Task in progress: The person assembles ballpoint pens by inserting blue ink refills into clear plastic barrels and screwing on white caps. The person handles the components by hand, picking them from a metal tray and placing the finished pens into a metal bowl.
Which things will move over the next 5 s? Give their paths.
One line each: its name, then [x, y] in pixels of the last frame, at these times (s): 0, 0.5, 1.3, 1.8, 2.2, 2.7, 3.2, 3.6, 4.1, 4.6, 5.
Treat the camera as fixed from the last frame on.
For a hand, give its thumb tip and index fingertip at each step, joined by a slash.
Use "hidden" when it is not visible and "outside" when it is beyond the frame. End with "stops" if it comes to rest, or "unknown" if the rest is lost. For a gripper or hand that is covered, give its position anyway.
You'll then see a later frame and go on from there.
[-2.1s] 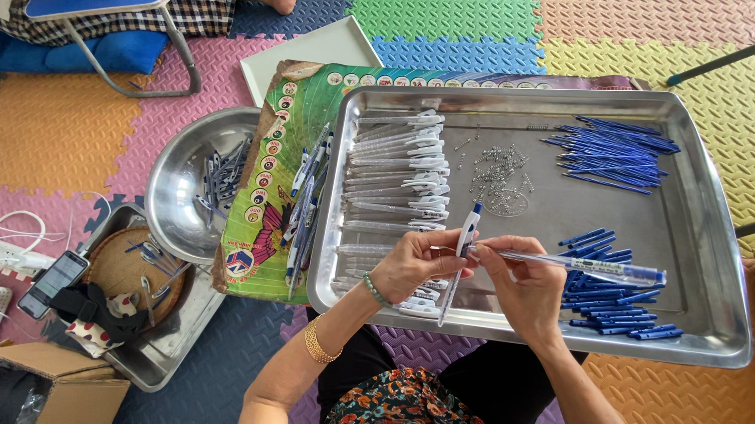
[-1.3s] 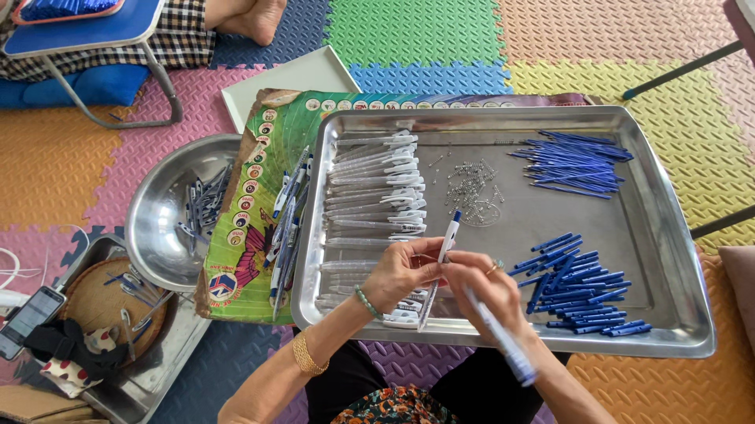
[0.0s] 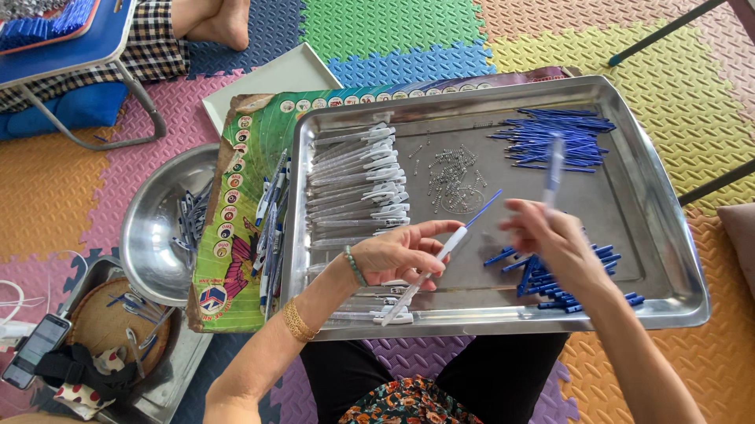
clear ballpoint pen with blue end: [553, 183] [557, 158] [621, 166] [618, 186] [578, 205] [403, 274] [522, 251] [518, 252] [522, 247] [523, 248] [477, 327]
clear pen barrel with white clip: [423, 276] [407, 204] hidden hidden hidden hidden hidden hidden hidden hidden hidden
clear pen barrel with white clip: hidden hidden hidden [274, 198] [267, 189] [382, 223] [412, 253] [417, 255] [419, 262] [419, 264] [424, 259]
thin blue ink refill: [474, 218] [525, 183] [547, 180] stops
blue pen plunger tube: hidden hidden hidden hidden [226, 193] [353, 189] [401, 201] [412, 205] [416, 204] [420, 206] [426, 201]
left hand: [440, 270]/[461, 226] [421, 201]/[429, 200] [331, 213]/[335, 198] [271, 210]/[266, 204] [256, 190]/[245, 177] [398, 237]/[390, 206] [419, 257]/[425, 224] [425, 263]/[429, 229] [424, 268]/[433, 235] [424, 269]/[433, 236] [428, 260]/[432, 230]
right hand: [525, 203]/[504, 207] [537, 169]/[529, 172] [600, 186]/[592, 190] [581, 203]/[568, 202] [534, 222]/[513, 232] [428, 280]/[414, 250] [438, 257]/[437, 247] [426, 248]/[435, 240] [434, 247]/[438, 238] [434, 251]/[439, 241] [430, 263]/[424, 264]

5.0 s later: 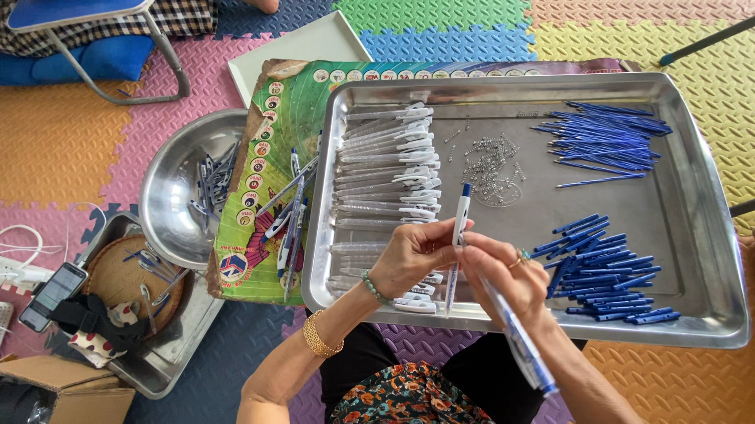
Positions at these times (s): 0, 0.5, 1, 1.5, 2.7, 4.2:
clear ballpoint pen with blue end: [513, 327] [586, 303] [511, 328] [475, 322] [478, 264] [588, 210]
clear pen barrel with white clip: [457, 250] [453, 266] [436, 255] [430, 252] [447, 259] [457, 253]
blue pen plunger tube: [466, 190] [503, 292] [491, 293] hidden hidden [510, 228]
left hand: [462, 251]/[468, 221] [455, 259]/[472, 263] [470, 267]/[458, 260] [465, 257]/[455, 261] [484, 273]/[484, 278] [473, 263]/[486, 246]
right hand: [467, 256]/[462, 256] [516, 260]/[498, 257] [483, 266]/[486, 219] [467, 259]/[473, 215] [482, 251]/[480, 227] [515, 221]/[499, 225]

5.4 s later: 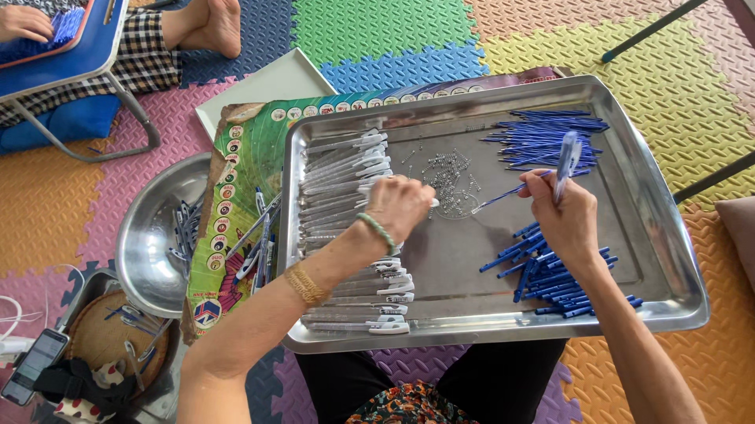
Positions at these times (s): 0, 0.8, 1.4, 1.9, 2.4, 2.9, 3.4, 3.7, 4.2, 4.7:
clear ballpoint pen with blue end: [565, 168] [620, 153] [578, 237] [501, 245] [474, 243] [476, 247] [468, 298] [505, 252] [459, 206] [616, 159]
clear pen barrel with white clip: [395, 203] [351, 197] hidden hidden hidden hidden hidden hidden hidden hidden
clear pen barrel with white clip: [254, 226] [254, 226] [252, 220] [317, 254] [367, 267] [375, 273] [390, 274] [391, 277] [402, 305] [405, 311]
thin blue ink refill: [513, 192] [545, 184] stops
blue pen plunger tube: hidden hidden hidden [331, 183] [394, 199] [404, 205] [417, 209] [430, 213] [488, 214] [550, 214]
left hand: [415, 199]/[421, 200] [337, 213]/[337, 196] [244, 238]/[244, 232] [329, 275]/[332, 233] [376, 272]/[388, 243] [386, 279]/[396, 241] [399, 280]/[403, 245] [402, 282]/[410, 247] [412, 311]/[432, 253] [414, 318]/[437, 261]
right hand: [529, 178]/[521, 180] [601, 174]/[598, 174] [600, 195]/[572, 220] [422, 264]/[421, 255] [398, 253]/[403, 247] [399, 252]/[406, 249] [404, 265]/[403, 269] [430, 244]/[424, 261] [438, 240]/[426, 248] [579, 177]/[565, 201]

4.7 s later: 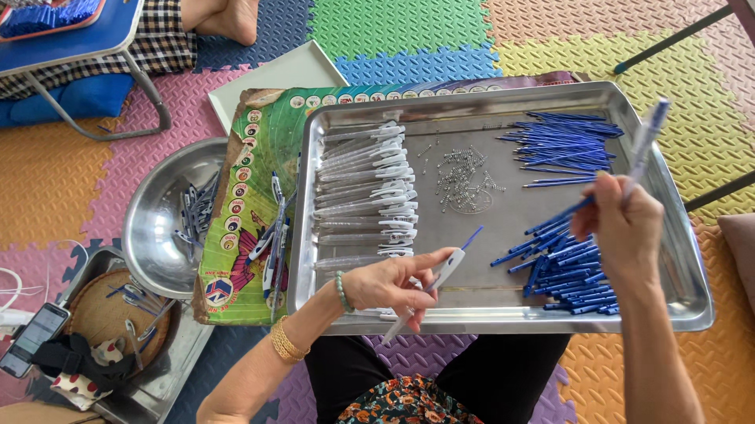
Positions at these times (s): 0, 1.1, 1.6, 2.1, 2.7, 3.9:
clear ballpoint pen with blue end: [639, 159] [568, 155] [643, 127] [585, 236] [653, 288] [477, 238]
clear pen barrel with white clip: [423, 297] [419, 197] [384, 192] [364, 198] hidden hidden
clear pen barrel with white clip: hidden hidden hidden hidden [259, 236] [401, 249]
thin blue ink refill: [460, 251] [529, 183] [564, 183] [558, 185] stops
blue pen plunger tube: [564, 214] [594, 238] stops
left hand: [430, 305]/[454, 251] [429, 198]/[433, 199] [396, 194]/[400, 188] [358, 208]/[367, 196] [274, 228]/[271, 216] [399, 249]/[405, 216]
right hand: [601, 175]/[585, 198] [545, 169]/[535, 174] [611, 148]/[603, 155] [585, 249]/[577, 239] [640, 274]/[628, 260] [455, 262]/[432, 264]

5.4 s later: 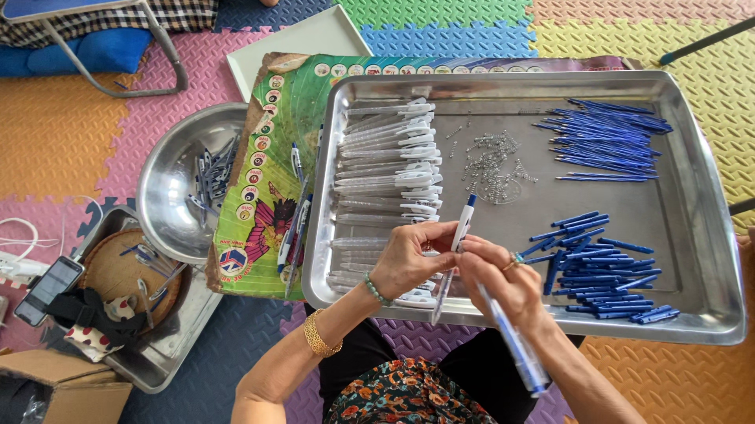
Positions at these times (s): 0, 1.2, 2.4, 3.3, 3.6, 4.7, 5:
clear ballpoint pen with blue end: [507, 330] [663, 220] [588, 176] [724, 186] [669, 243] [531, 222] [547, 236]
clear pen barrel with white clip: [454, 259] [448, 253] [444, 185] [395, 186] hidden hidden hidden
clear pen barrel with white clip: hidden hidden hidden hidden [294, 233] [457, 267] [446, 272]
thin blue ink refill: hidden hidden [547, 200] [611, 191] stops
blue pen plunger tube: hidden hidden hidden hidden hidden [497, 220] [463, 219]
left hand: [468, 260]/[466, 223] [472, 254]/[489, 218] [457, 176]/[459, 186] [389, 202]/[399, 179] [301, 201]/[293, 181] [430, 272]/[444, 258] [450, 279]/[458, 246]
right hand: [463, 262]/[463, 264] [645, 244]/[644, 231] [576, 205]/[568, 203] [669, 198]/[644, 215] [697, 219]/[644, 230] [483, 238]/[465, 232] [487, 248]/[486, 239]

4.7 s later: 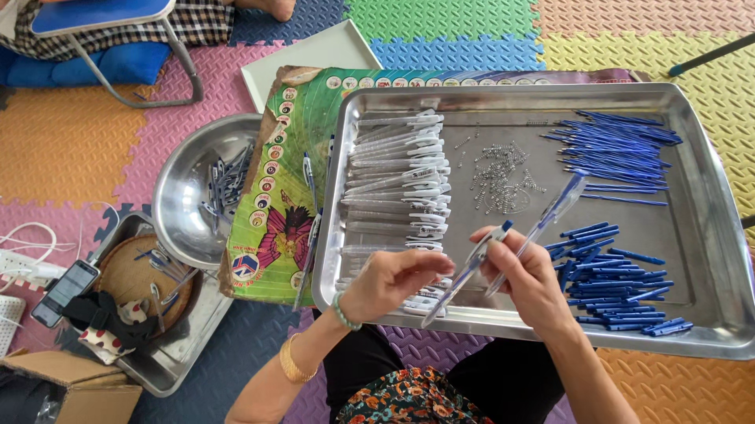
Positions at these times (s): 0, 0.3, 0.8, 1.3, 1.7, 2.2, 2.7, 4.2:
clear ballpoint pen with blue end: [540, 228] [557, 242] [567, 272] [566, 280] [563, 325] [584, 221] [638, 250] [618, 193]
clear pen barrel with white clip: [466, 273] [455, 278] [459, 272] [459, 275] [453, 275] [461, 326] [454, 276] [456, 183]
blue pen plunger tube: [506, 226] [472, 226] [471, 221] [473, 221] [475, 220] [518, 251] hidden hidden
left hand: [440, 277]/[453, 263] [460, 285]/[467, 252] [464, 279]/[469, 247] [468, 279]/[469, 246] [466, 279]/[469, 249] [475, 330]/[499, 266] [478, 271]/[499, 228] [467, 181]/[465, 184]
right hand: [493, 244]/[474, 238] [497, 255]/[496, 246] [473, 264]/[487, 258] [477, 262]/[490, 261] [495, 268]/[492, 281] [540, 215]/[519, 238] [631, 251]/[633, 233] [595, 206]/[591, 203]

